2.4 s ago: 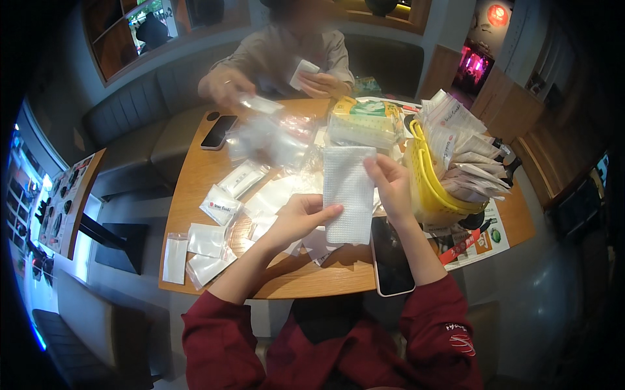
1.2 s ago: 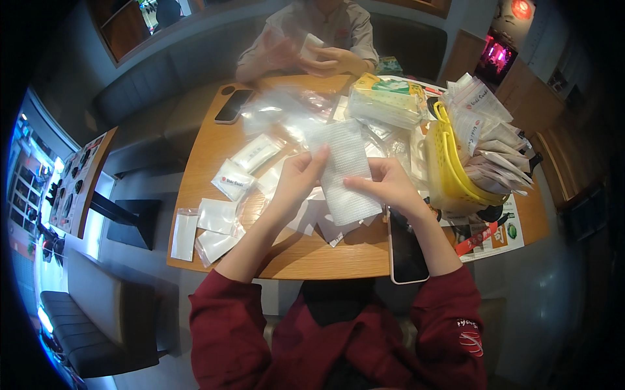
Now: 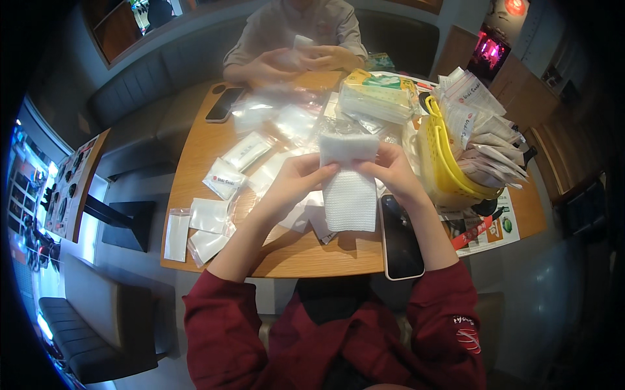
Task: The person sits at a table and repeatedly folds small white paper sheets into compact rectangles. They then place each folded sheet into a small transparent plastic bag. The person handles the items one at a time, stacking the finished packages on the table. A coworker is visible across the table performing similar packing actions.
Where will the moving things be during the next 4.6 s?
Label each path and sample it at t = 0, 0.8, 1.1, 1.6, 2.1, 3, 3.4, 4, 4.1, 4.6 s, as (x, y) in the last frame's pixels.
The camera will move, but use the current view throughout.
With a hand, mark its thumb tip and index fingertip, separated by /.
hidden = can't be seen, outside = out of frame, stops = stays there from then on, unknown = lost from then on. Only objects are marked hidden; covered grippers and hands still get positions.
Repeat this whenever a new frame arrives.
white textured paper sheet: (350, 180) (347, 184) (347, 185) (348, 185) (345, 181) (343, 173) (342, 167) (345, 176) (344, 181) (344, 158)
left hand: (334, 164)/(342, 162) (316, 152)/(339, 163) (331, 159)/(341, 171) (340, 167)/(347, 172) (328, 156)/(339, 165) (337, 169)/(339, 165) (333, 170)/(336, 166) (330, 169)/(338, 178) (337, 186)/(338, 191) (345, 173)/(347, 173)
right hand: (356, 165)/(349, 151) (365, 180)/(347, 182) (365, 183)/(350, 188) (352, 165)/(347, 160) (355, 158)/(348, 157) (351, 164)/(343, 153) (353, 169)/(346, 153) (358, 177)/(350, 176) (358, 180)/(348, 180) (354, 157)/(348, 160)

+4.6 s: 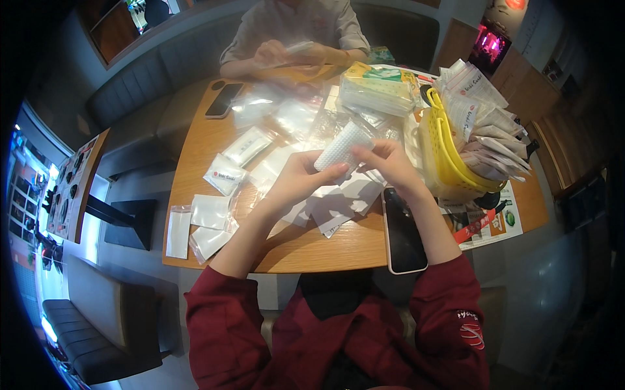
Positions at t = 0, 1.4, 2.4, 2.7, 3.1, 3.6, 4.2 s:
white textured paper sheet: (344, 151) (363, 163) (359, 163) (360, 172) (359, 166) (350, 170) (348, 167)
left hand: (345, 166)/(347, 166) (361, 192)/(364, 191) (350, 170)/(352, 180) (350, 183)/(351, 184) (350, 186)/(356, 180) (345, 176)/(345, 184) (352, 183)/(351, 182)
right hand: (354, 150)/(348, 153) (348, 167)/(344, 157) (350, 166)/(348, 161) (353, 169)/(349, 161) (354, 151)/(351, 160) (352, 150)/(351, 170) (353, 146)/(353, 147)

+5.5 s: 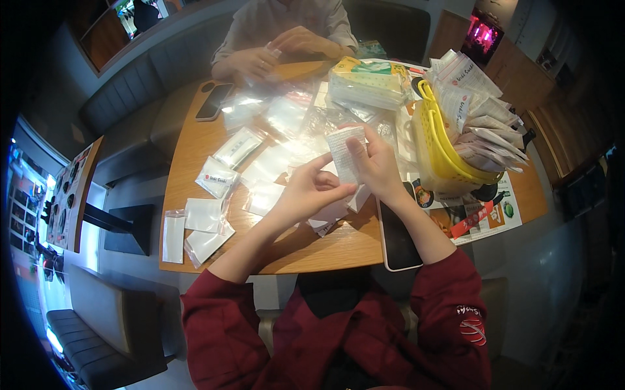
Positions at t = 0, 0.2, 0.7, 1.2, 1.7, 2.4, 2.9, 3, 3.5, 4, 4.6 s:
white textured paper sheet: (348, 155) (345, 157) (338, 149) (330, 151) (351, 122) (344, 148) (344, 137) (342, 140) (339, 143) stops
small transparent plastic bag: hidden hidden hidden hidden (295, 177) (321, 173) (333, 174) (334, 177) (336, 181) stops
left hand: (352, 190)/(343, 154) (346, 191)/(342, 162) (325, 161)/(324, 163) (315, 151)/(319, 144) (299, 179)/(291, 168) (314, 163)/(330, 150) (327, 161)/(324, 159) (327, 162)/(324, 161) (326, 163)/(332, 161) (327, 163)/(328, 157) (329, 164)/(328, 157)
right hand: (347, 138)/(342, 133) (341, 155)/(335, 151) (348, 145)/(344, 140) (344, 163)/(329, 149) (366, 144)/(348, 129) (338, 164)/(332, 154) (340, 154)/(341, 147) (339, 157)/(341, 150) (337, 164)/(335, 152) stops

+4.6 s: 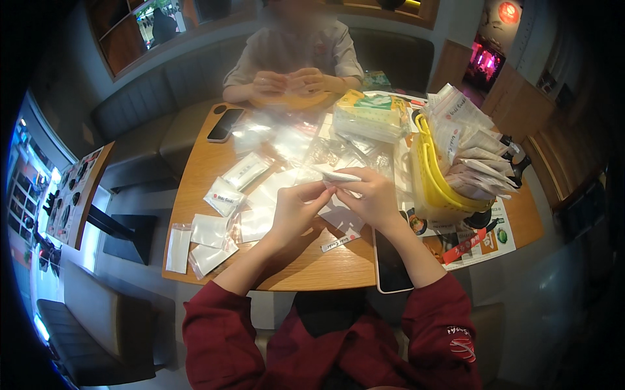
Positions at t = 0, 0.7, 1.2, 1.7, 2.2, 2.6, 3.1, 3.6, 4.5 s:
white textured paper sheet: (338, 175) (340, 175) (337, 173) (335, 178) (341, 165) (338, 173) (350, 175) (349, 183) (345, 190)
small transparent plastic bag: (337, 210) (335, 210) (334, 210) (337, 213) (337, 210) (338, 215) (341, 211) (339, 211) (302, 193)
left hand: (329, 193)/(330, 185) (326, 190)/(326, 189) (325, 191)/(327, 189) (328, 197)/(323, 195) (323, 198)/(316, 198) (330, 199)/(319, 203) (337, 207)/(338, 172) (337, 212)/(335, 177) (307, 163)/(326, 178)
right hand: (339, 189)/(336, 181) (338, 191)/(337, 184) (336, 192)/(338, 182) (338, 198)/(342, 191) (344, 187)/(345, 180) (339, 194)/(338, 180) (339, 195)/(338, 187) (338, 192)/(336, 181) (348, 199)/(341, 181)

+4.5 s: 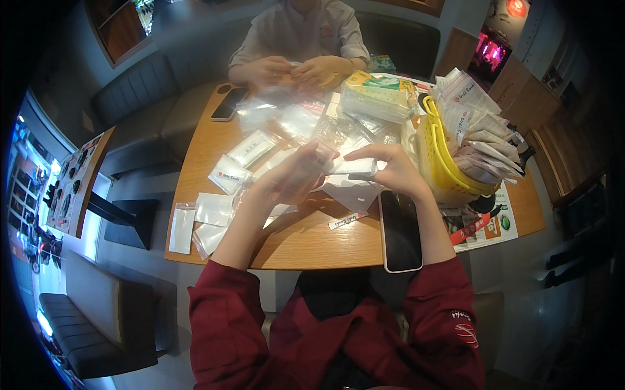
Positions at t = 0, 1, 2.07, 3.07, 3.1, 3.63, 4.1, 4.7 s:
white textured paper sheet: (353, 168) (364, 150) (352, 160) (344, 163) (344, 163) (344, 166) (344, 170) (337, 172)
small transparent plastic bag: (311, 170) (327, 164) (330, 167) (330, 168) (330, 168) (335, 169) (337, 172) (335, 175)
left hand: (316, 140)/(335, 155) (341, 180)/(334, 139) (342, 183)/(338, 151) (344, 184)/(337, 143) (345, 184)/(337, 143) (348, 189)/(339, 147) (349, 192)/(343, 151) (348, 185)/(341, 146)
right hand: (357, 176)/(349, 158) (367, 147)/(362, 146) (350, 172)/(351, 160) (356, 166)/(354, 162) (359, 165)/(357, 161) (357, 172)/(361, 169) (354, 179)/(352, 175) (359, 174)/(356, 171)

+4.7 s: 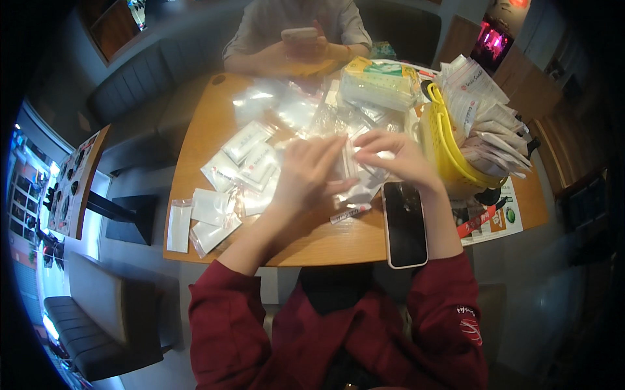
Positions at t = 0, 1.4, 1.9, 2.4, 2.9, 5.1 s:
white textured paper sheet: (339, 164) (332, 149) (336, 161) (343, 171) (336, 173) (342, 179)
small transparent plastic bag: (336, 167) (329, 152) (335, 163) (343, 173) (337, 171) (342, 176)
left hand: (350, 177)/(343, 136) (341, 166)/(327, 128) (344, 171)/(338, 136) (347, 184)/(342, 145) (340, 160)/(333, 136) (332, 154)/(334, 150)
right hand: (362, 166)/(358, 162) (358, 139)/(351, 134) (345, 163)/(339, 159) (343, 168)/(355, 157) (353, 141)/(345, 144) (351, 153)/(348, 151)

